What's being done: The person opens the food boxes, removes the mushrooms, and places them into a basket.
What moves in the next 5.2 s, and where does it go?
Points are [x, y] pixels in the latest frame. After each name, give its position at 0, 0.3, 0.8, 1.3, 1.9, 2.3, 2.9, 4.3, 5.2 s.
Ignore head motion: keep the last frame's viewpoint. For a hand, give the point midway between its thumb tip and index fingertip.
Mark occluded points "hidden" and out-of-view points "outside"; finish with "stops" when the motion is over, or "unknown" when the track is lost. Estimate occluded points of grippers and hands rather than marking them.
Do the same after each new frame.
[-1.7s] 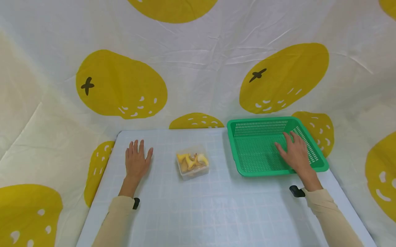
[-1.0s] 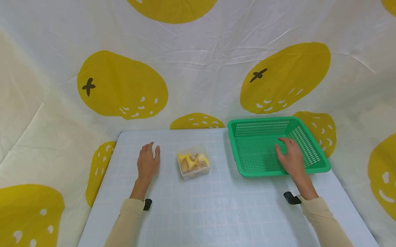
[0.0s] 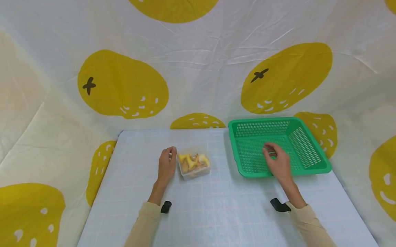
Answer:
left hand: [174, 149] [177, 151] [179, 152] [178, 152] [178, 152] [177, 151] [180, 162] [182, 166] [184, 166]
right hand: [264, 148] [260, 150] [248, 153] [228, 160] [207, 171] [199, 176] [198, 175] [193, 171] [193, 171]

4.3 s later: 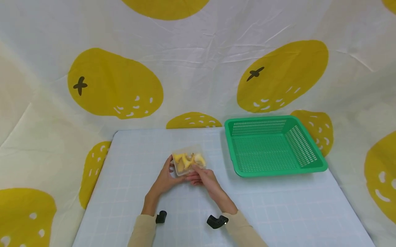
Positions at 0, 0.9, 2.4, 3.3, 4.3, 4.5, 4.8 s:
clear hinged lid of plastic food box: [188, 158] [189, 159] [188, 152] [188, 150] [184, 140] [183, 139] [183, 136]
left hand: [178, 166] [180, 167] [180, 167] [173, 159] stops
right hand: [189, 171] [189, 172] [200, 153] [201, 149] [196, 133] [196, 132] [197, 136]

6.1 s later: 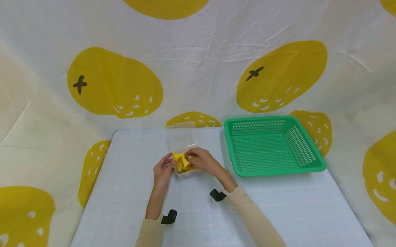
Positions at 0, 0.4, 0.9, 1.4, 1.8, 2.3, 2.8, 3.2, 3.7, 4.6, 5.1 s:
yellow mushroom with wide cap: [186, 162] [185, 163] [185, 163] [189, 162] [204, 156] [228, 146] [244, 143] [248, 149] [247, 157] stops
right hand: [187, 159] [185, 167] [186, 167] [190, 162] [206, 154] [232, 146] [248, 143] [252, 149] [250, 156] [238, 148] [222, 144]

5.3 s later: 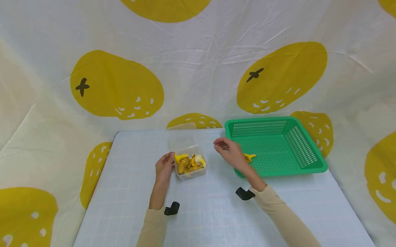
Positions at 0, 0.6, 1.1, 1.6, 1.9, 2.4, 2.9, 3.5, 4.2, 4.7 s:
yellow trumpet-shaped mushroom: [179, 158] [179, 158] [180, 158] [182, 158] [188, 153] [200, 145] [217, 137] [236, 131] [237, 137] [238, 144]
right hand: [214, 146] [193, 153] [184, 157] [184, 160] [190, 156] [203, 148] [220, 141] [239, 135] [241, 141] [242, 148]

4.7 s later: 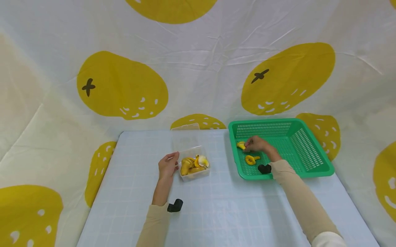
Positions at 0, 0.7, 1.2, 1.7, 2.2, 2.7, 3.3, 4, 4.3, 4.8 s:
yellow mushroom with white underside: [204, 161] [204, 161] [204, 161] [204, 161] [204, 161] [202, 160] [199, 162] [206, 149] [216, 143] [232, 138]
right hand: [246, 150] [245, 147] [236, 144] [219, 145] [202, 155] [198, 163] [201, 164] [208, 152] [218, 144] [235, 140]

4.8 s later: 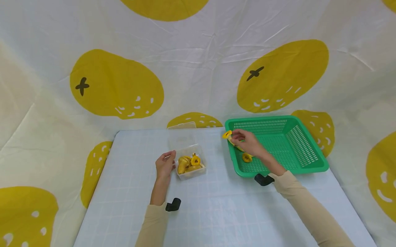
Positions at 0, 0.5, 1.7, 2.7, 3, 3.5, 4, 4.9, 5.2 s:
yellow mushroom with white underside: [228, 136] [242, 135] [246, 145] hidden hidden [247, 145] stops
right hand: [231, 138] [244, 137] [249, 147] [235, 142] [227, 143] [208, 150] [193, 163] [191, 169] [192, 170]

